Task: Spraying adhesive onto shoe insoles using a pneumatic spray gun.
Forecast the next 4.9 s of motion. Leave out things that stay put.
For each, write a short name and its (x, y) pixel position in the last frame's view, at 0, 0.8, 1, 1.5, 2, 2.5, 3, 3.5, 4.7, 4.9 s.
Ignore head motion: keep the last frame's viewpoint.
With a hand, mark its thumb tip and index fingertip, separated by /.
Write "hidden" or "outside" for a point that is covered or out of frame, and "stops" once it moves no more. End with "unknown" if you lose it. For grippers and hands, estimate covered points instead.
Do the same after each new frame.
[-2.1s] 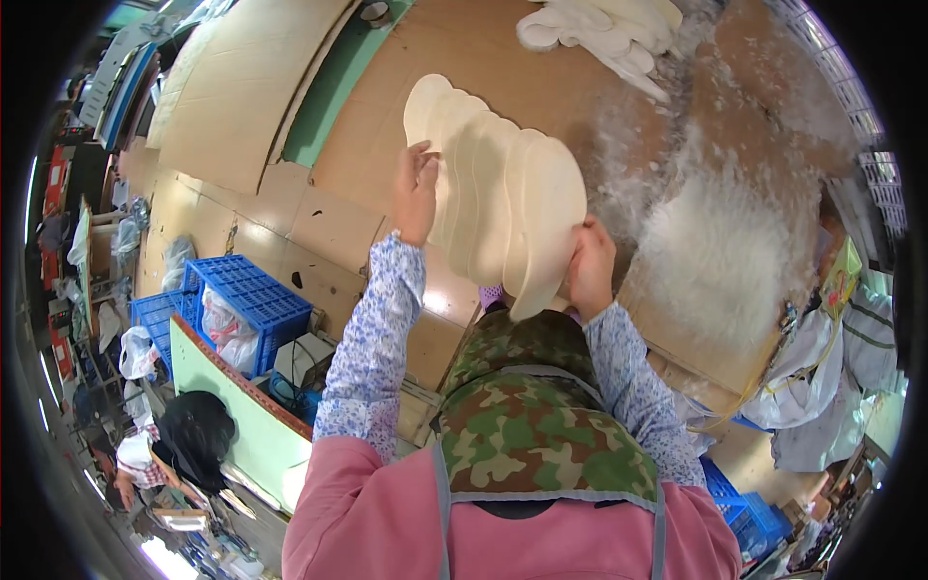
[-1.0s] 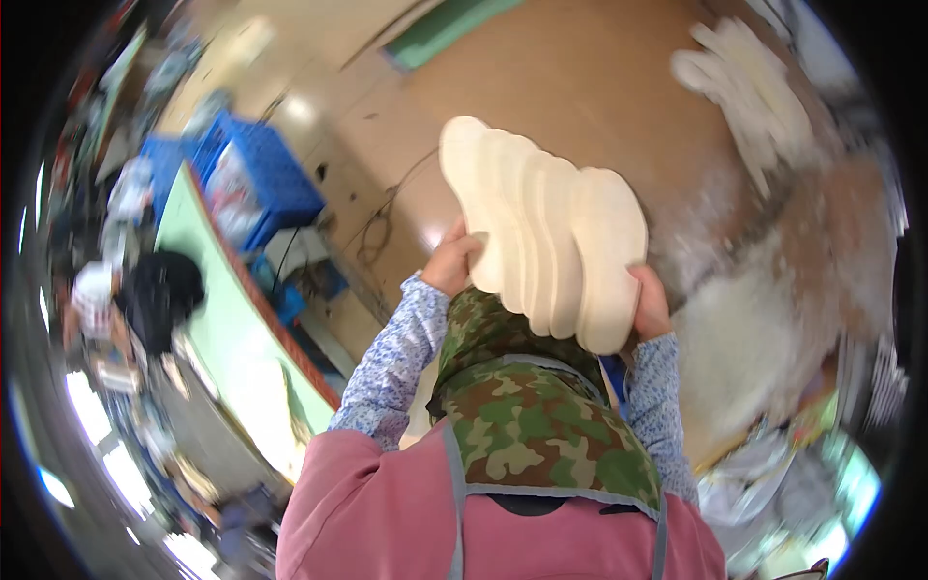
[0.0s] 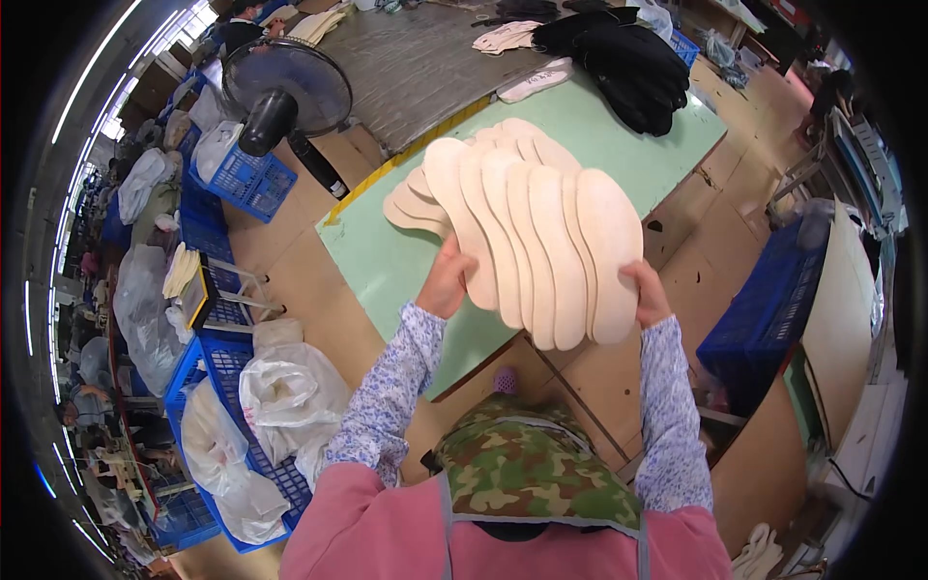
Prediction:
fanned stack of cream insoles: (536, 244) (497, 217) (497, 219) (495, 214) (487, 247) (430, 301) (348, 345) (235, 328) (241, 117) (273, 87)
wide pile of cream insoles: (471, 162) (471, 162) (478, 169) (471, 167) (467, 190) (438, 227) (358, 264) (244, 259) (276, 79) (315, 56)
left hand: (476, 262)/(479, 219) (430, 262)/(420, 265) (434, 245)/(433, 244) (430, 245)/(426, 238) (422, 279)/(417, 268) (378, 338)/(392, 329) (304, 379)/(317, 369) (210, 367)/(220, 356) (217, 129)/(226, 125) (250, 90)/(260, 89)
right hand: (623, 268)/(609, 252) (586, 163)/(583, 168) (582, 158)/(576, 169) (576, 140)/(558, 159) (539, 184)/(532, 186) (460, 269)/(459, 250) (383, 353)/(380, 333) (250, 313)/(253, 297) (256, 119)/(265, 110) (289, 86)/(299, 79)

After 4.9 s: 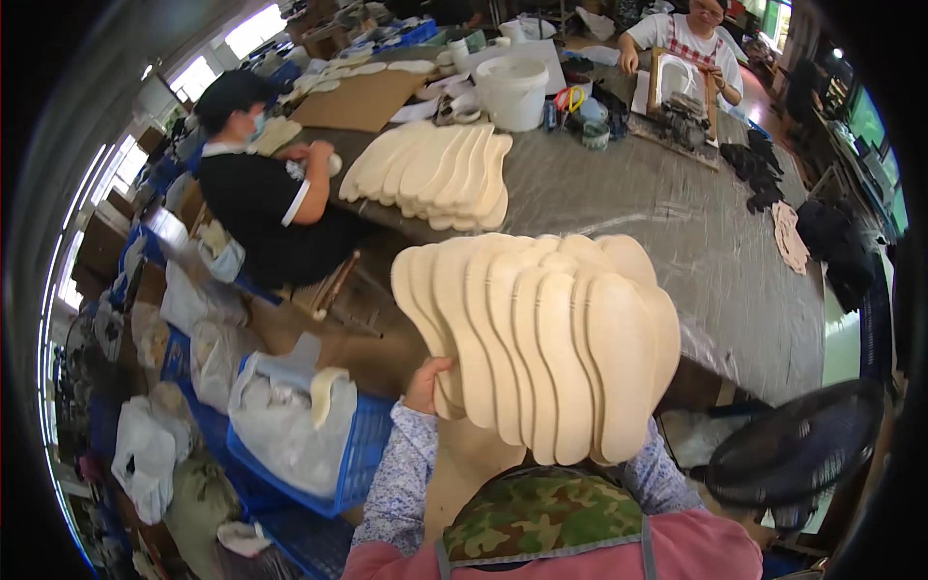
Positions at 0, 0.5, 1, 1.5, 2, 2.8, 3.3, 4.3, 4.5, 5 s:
fanned stack of cream insoles: (529, 351) (592, 242) (565, 218) (578, 218) (578, 218) hidden hidden hidden hidden hidden
wide pile of cream insoles: (580, 258) (650, 211) (621, 190) (633, 214) hidden hidden hidden hidden hidden hidden
left hand: (444, 360)/(464, 348) (538, 220)/(552, 224) (509, 216)/(505, 206) (484, 247)/(492, 236) (647, 487)/(647, 510) outside outside outside outside outside
right hand: (555, 338)/(561, 314) (612, 302)/(619, 288) (616, 300)/(628, 296) (649, 313)/(644, 317) (642, 503)/(647, 501) outside unknown

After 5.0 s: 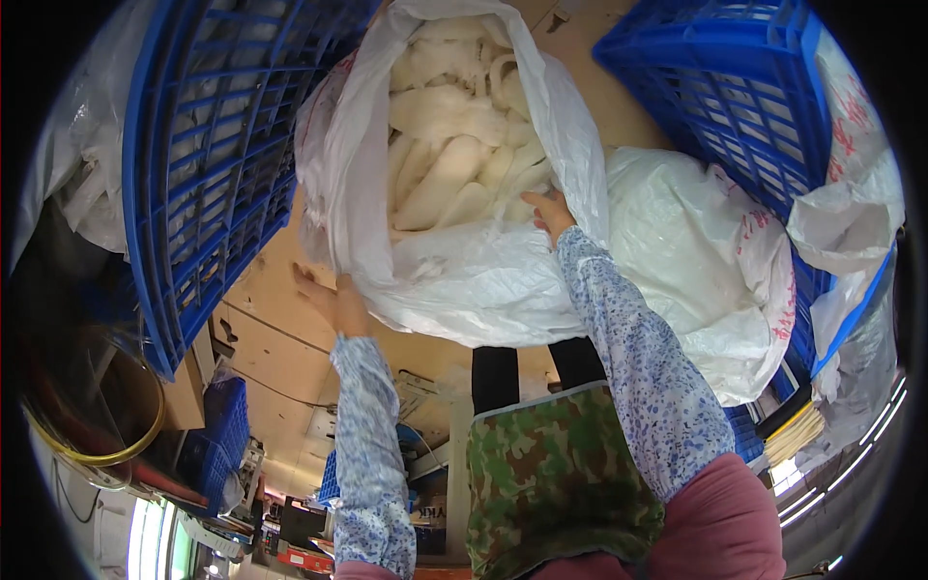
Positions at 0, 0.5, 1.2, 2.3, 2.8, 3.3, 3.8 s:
white woven sack of insoles: (452, 181) (458, 182) (594, 130) stops
left hand: (335, 273)/(299, 264) (373, 200)/(363, 186) (501, 349)/(489, 309) (408, 564)/(420, 557) (405, 579)/(411, 573) outside outside
right hand: (527, 188)/(540, 190) (530, 183)/(554, 170) (624, 207)/(618, 183) (365, 310)/(360, 296) (292, 477)/(290, 468) outside outside

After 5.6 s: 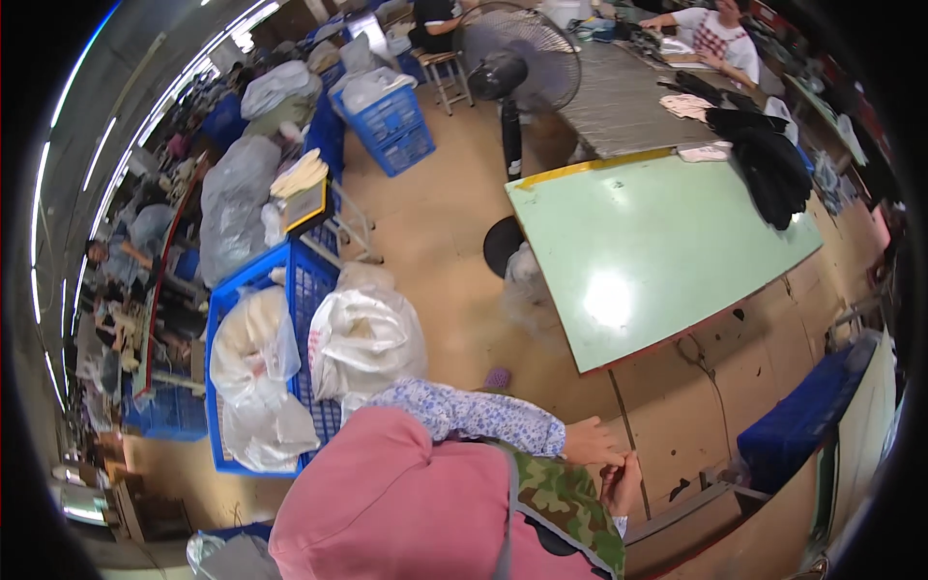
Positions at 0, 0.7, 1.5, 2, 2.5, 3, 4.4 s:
brown cardboard sheet: (511, 1) (511, 1) (511, 1) (511, 1) (511, 1) (511, 1) outside
left hand: (598, 457)/(619, 458) (520, 371)/(539, 375) (413, 224)/(420, 224) (386, 138)/(386, 138) (383, 97)/(383, 97) (410, 59)/(408, 59) (457, 38)/(461, 37)
right hand: (635, 453)/(621, 458) (547, 372)/(534, 378) (415, 230)/(412, 236) (405, 126)/(405, 131) (452, 39)/(452, 41) (498, 3)/(504, 6) outside

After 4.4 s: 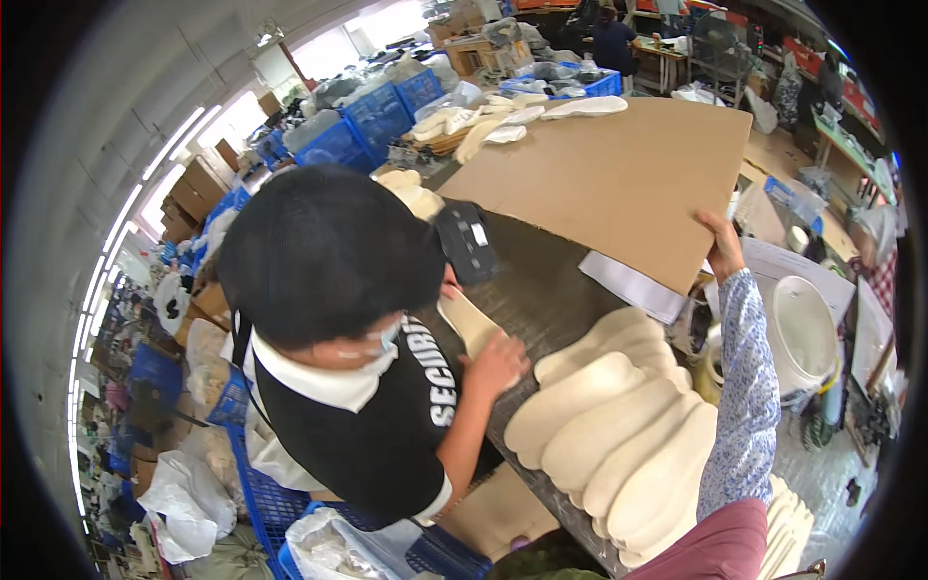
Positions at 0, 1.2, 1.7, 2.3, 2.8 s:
brown cardboard sheet: (616, 181) (740, 258) (782, 260) (871, 385) hidden
left hand: (494, 427)/(504, 418) (515, 571)/(525, 570) (550, 575)/(561, 574) (564, 578)/(577, 579) outside

